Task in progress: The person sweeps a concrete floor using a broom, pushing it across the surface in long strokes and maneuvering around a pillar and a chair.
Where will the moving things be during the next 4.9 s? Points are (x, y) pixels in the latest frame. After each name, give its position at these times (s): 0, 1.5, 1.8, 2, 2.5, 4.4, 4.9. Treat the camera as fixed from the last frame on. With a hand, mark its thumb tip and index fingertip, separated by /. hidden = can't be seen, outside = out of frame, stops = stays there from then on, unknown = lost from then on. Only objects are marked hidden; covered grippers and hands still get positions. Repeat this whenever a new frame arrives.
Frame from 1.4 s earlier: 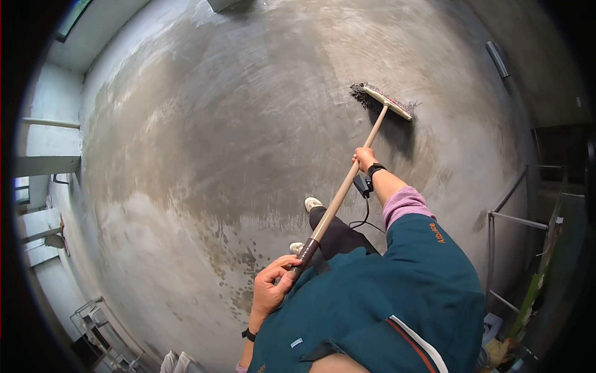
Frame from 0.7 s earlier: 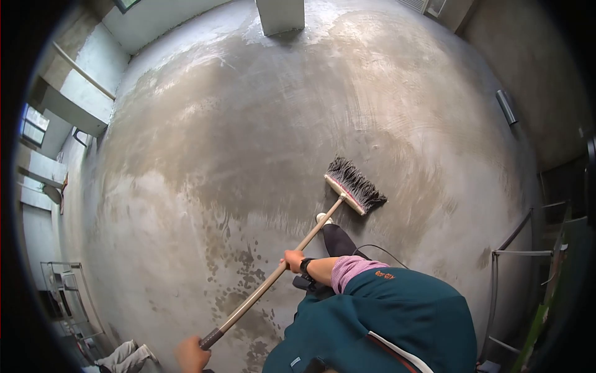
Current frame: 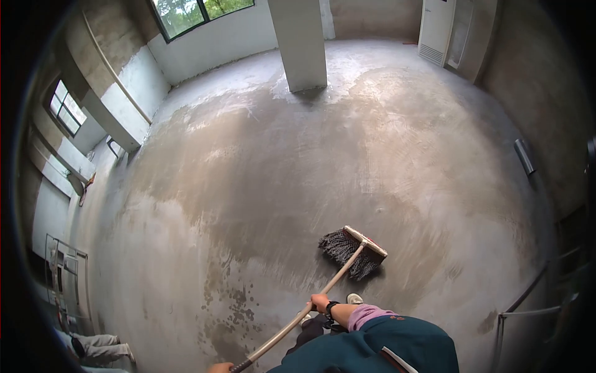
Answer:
string mop with wooden handle: (333, 282) (345, 343) (324, 368) (352, 355) (463, 284) (442, 320) (493, 250)
left hand: outside/(236, 370) outside unknown
right hand: (311, 297)/(310, 298) (319, 343)/(318, 343) (290, 371)/(289, 371) (316, 359)/(315, 359) (434, 291)/(433, 290) (416, 330)/(414, 330) (472, 262)/(470, 263)

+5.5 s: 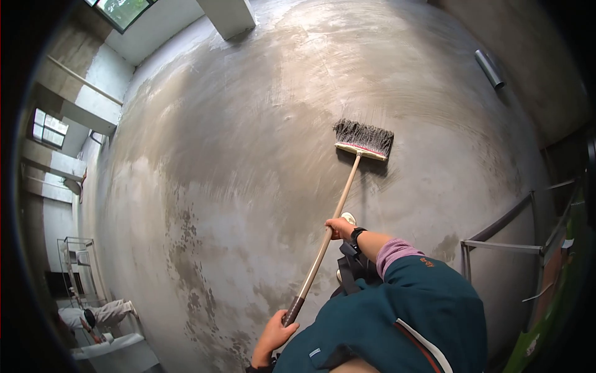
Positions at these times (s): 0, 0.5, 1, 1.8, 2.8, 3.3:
string mop with wooden handle: (341, 203) (312, 292) (371, 235) (443, 150) (400, 297) (455, 223)
left hand: (298, 324)/(288, 312) outside outside/(318, 372) (443, 233)/(432, 235) outside (437, 354)/(427, 351)
right hand: (326, 224)/(329, 224) (296, 303)/(296, 305) (349, 253)/(349, 254) (424, 169)/(421, 171) (364, 309)/(365, 311) (423, 243)/(422, 242)

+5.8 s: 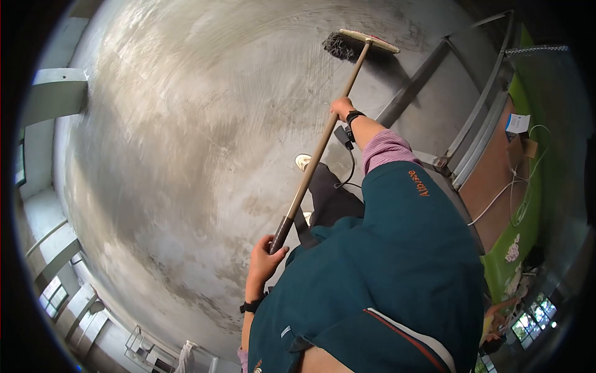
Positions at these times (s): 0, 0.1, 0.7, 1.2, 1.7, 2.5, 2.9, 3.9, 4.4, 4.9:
string mop with wooden handle: (351, 83) (358, 80) (318, 172) (265, 291) (219, 327) (240, 260) (218, 292) (130, 313) (126, 314) (117, 295)
left hand: (286, 249)/(277, 242) (297, 238)/(287, 229) (276, 316)/(266, 307) outside outside (204, 346)/(203, 343) (194, 368)/(197, 368) (141, 370)/(146, 369) (120, 349)/(124, 349) (103, 323)/(107, 325)
right hand: (334, 114)/(329, 113) (341, 104)/(337, 105) (307, 179)/(309, 180) (275, 255)/(275, 256) (240, 298)/(241, 299) (265, 197)/(264, 197) (247, 227)/(247, 228) (152, 294)/(153, 294) (139, 283)/(139, 284) (138, 268)/(137, 266)

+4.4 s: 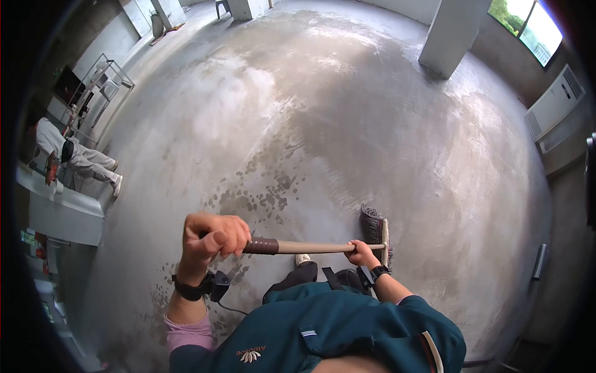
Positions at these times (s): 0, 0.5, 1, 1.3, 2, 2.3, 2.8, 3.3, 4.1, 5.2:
string mop with wooden handle: (342, 248) (338, 187) (325, 106) (325, 90) (333, 45) (345, 26) (349, 10) (357, 8) outside outside
left hand: (221, 234)/(218, 252) (264, 100)/(253, 113) (277, 26)/(273, 30) (292, 21)/(290, 25) outside outside outside outside outside outside
right hand: (351, 240)/(351, 242) (350, 220)/(354, 219) (340, 154)/(343, 154) (340, 139)/(341, 139) (342, 92)/(340, 91) (354, 63)/(354, 62) (355, 37)/(356, 36) (361, 33)/(360, 33) (372, 13)/(372, 13) (369, 1)/(369, 2)

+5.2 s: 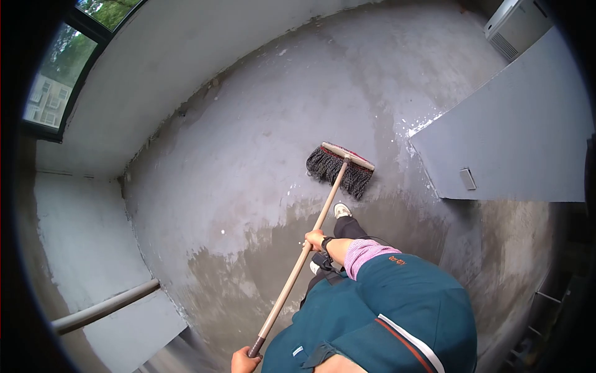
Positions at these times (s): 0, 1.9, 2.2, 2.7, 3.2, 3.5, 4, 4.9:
string mop with wooden handle: (322, 216) (368, 100) (390, 65) (355, 72) (264, 161) (200, 213) (235, 190) (222, 187)
left hand: (259, 356)/(254, 352) (285, 166)/(277, 164) (330, 110)/(322, 110) (300, 135)/(291, 135) (191, 271)/(184, 268) (144, 309)/(140, 309) (178, 255)/(179, 261) (171, 282)/(166, 276)
right hand: (307, 237)/(308, 235) (352, 135)/(349, 136) (378, 97)/(378, 99) (348, 103)/(346, 106) (269, 183)/(275, 184) (223, 224)/(223, 226) (262, 175)/(262, 177) (248, 198)/(248, 199)

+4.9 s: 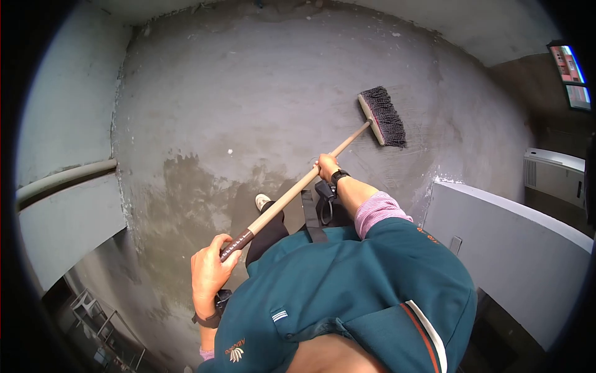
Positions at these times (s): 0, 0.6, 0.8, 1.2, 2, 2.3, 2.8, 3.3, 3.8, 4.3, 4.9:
string mop with wooden handle: (339, 149) (207, 223) (246, 216) (368, 214) (271, 249) (186, 268) (154, 273) (181, 182) (160, 175) (127, 254) (137, 240)
left hand: (237, 256)/(228, 243) (79, 317)/(76, 312) (91, 287)/(93, 287) (244, 253)/(240, 255) (182, 318)/(176, 311) (154, 349)/(149, 344) (146, 362)/(144, 360) (159, 290)/(157, 287) (143, 266)/(134, 253) (124, 333)/(118, 325) (146, 337)/(145, 336)
right hand: (322, 159)/(320, 159) (188, 226)/(187, 224) (220, 210)/(218, 210) (344, 199)/(343, 199) (269, 231)/(268, 229) (193, 257)/(191, 257) (160, 279)/(160, 278) (205, 180)/(203, 182) (187, 171)/(192, 170) (151, 239)/(157, 239) (155, 247)/(154, 248)

